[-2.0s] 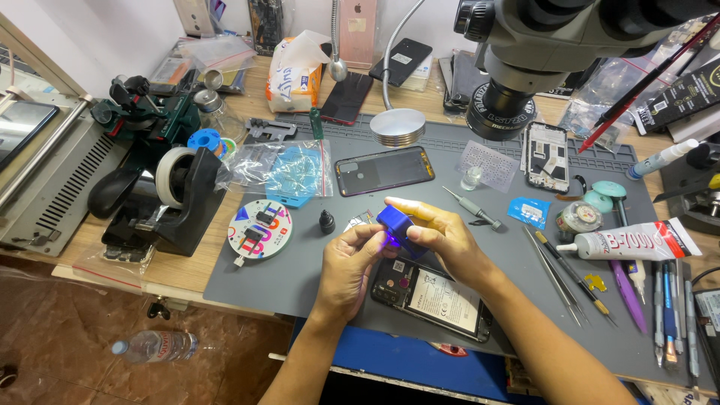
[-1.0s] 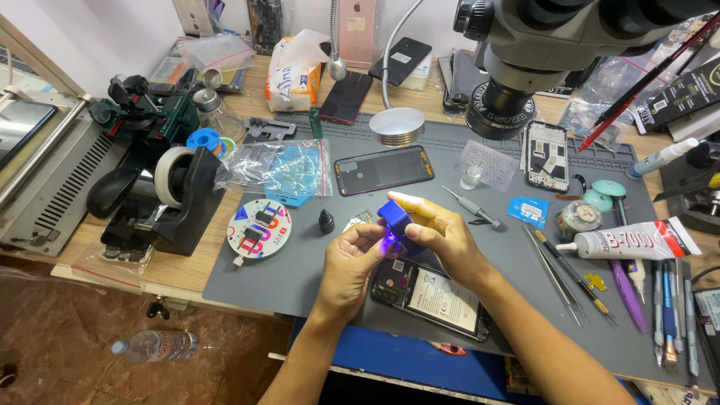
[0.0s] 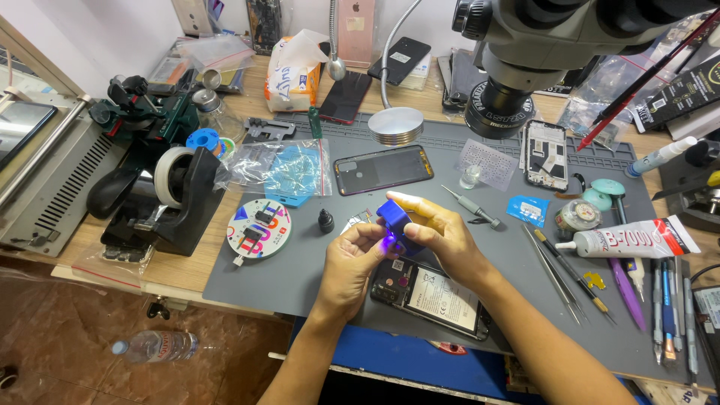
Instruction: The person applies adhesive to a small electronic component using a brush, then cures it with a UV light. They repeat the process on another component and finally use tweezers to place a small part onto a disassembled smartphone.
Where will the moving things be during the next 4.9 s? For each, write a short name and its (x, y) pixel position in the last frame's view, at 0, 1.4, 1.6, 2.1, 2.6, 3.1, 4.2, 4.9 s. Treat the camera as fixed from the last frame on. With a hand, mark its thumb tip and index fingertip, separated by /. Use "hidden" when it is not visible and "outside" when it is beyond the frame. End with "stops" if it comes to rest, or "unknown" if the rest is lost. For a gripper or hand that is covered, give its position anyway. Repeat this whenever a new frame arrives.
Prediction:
blue and yellow UV lamp: (395, 220) (395, 218) (394, 218) (394, 219) (393, 219) (394, 220) (525, 222) (505, 196)
left hand: (394, 238)/(389, 231) (393, 237)/(387, 230) (393, 238)/(388, 230) (394, 238)/(388, 231) (392, 238)/(385, 228) (390, 238)/(384, 229) (383, 245)/(384, 241) (378, 242)/(386, 242)
right hand: (406, 224)/(388, 190) (406, 226)/(388, 191) (407, 226)/(388, 192) (406, 227)/(389, 192) (405, 228)/(388, 192) (407, 223)/(389, 193) (502, 230)/(528, 193) (479, 205)/(493, 184)

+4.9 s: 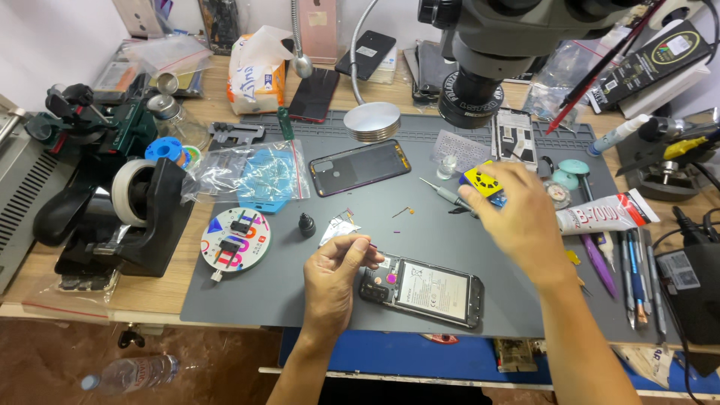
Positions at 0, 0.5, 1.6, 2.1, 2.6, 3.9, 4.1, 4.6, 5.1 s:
tiny purple phone button: (372, 244) (364, 235) (370, 238) (373, 238) (405, 197) (411, 225) stops
black phone back cover: (360, 168) (360, 168) (360, 168) (360, 168) (359, 164) (341, 243) (339, 257) (350, 264) (356, 269)
metal tweezers: (531, 253) (531, 253) (531, 253) (531, 253) (531, 253) (531, 253) (531, 253) (545, 240) (561, 224)
left hand: (364, 242)/(371, 241) (353, 236)/(364, 235) (363, 242)/(368, 239) (371, 241)/(373, 235) (365, 188)/(363, 183) (337, 248)/(320, 210) (327, 266)/(318, 214) (325, 277)/(344, 220) (329, 273)/(353, 227)
right hand: (460, 196)/(471, 174) (372, 243)/(372, 236) (375, 247)/(375, 239) (378, 240)/(376, 236) (411, 200)/(411, 202) (416, 249)/(417, 244) (418, 232)/(424, 233) (501, 231)/(495, 217) (552, 231)/(553, 231)

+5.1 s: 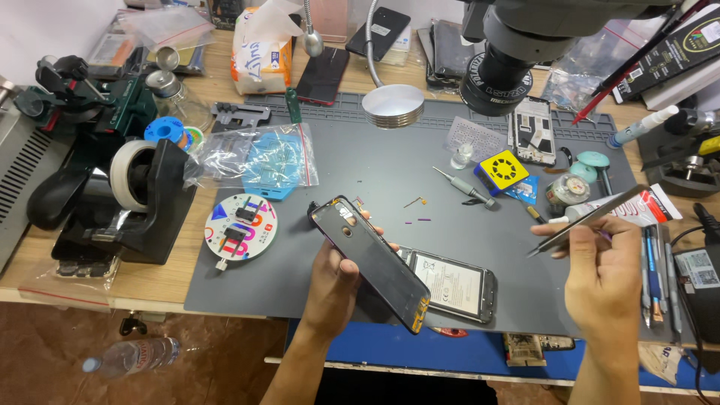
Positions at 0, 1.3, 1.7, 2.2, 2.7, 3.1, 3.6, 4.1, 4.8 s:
black phone back cover: (371, 263) (372, 269) (374, 269) (374, 269) (369, 275) (370, 275) (371, 277) (369, 281) (366, 273)
metal tweezers: (588, 220) (439, 217) (442, 203) (446, 206) (441, 251) (442, 253) (440, 261) (444, 250) (449, 254)
left hand: (345, 268)/(365, 217) (360, 276)/(374, 217) (364, 276)/(374, 217) (362, 274)/(374, 217) (342, 266)/(377, 220) (344, 265)/(379, 221) (343, 263)/(379, 222) (336, 255)/(385, 229) (341, 262)/(372, 218)
right hand: (577, 227)/(579, 227) (417, 226)/(429, 217) (421, 207)/(432, 202) (427, 213)/(439, 203) (413, 246)/(410, 235) (409, 245)/(399, 234) (405, 251)/(395, 240) (414, 245)/(407, 236) (410, 255)/(407, 243)

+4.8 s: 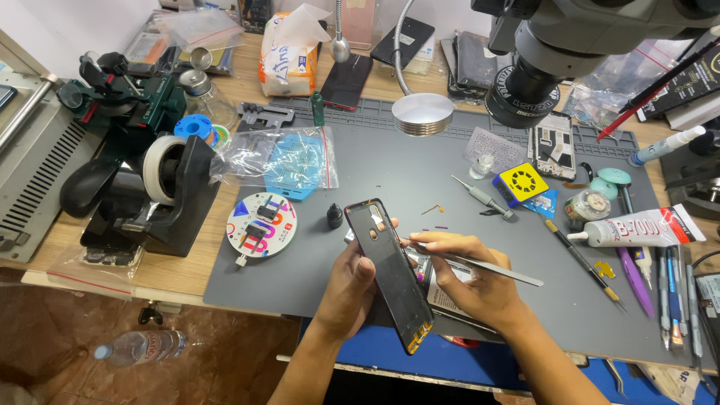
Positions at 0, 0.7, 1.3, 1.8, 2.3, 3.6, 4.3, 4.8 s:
metal tweezers: (472, 262) (470, 269) (478, 262) (466, 271) (464, 269) (475, 245) (476, 245) (475, 259)
left hand: (365, 263)/(394, 222) (372, 263)/(394, 223) (351, 254)/(392, 222) (365, 263)/(391, 221) (369, 263)/(389, 219) stops

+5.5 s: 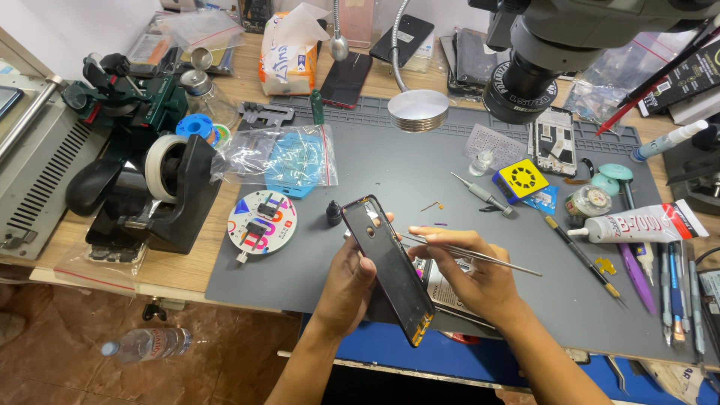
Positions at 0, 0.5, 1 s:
left hand: (365, 263)/(388, 218) (373, 270)/(397, 222) (377, 272)/(397, 222)

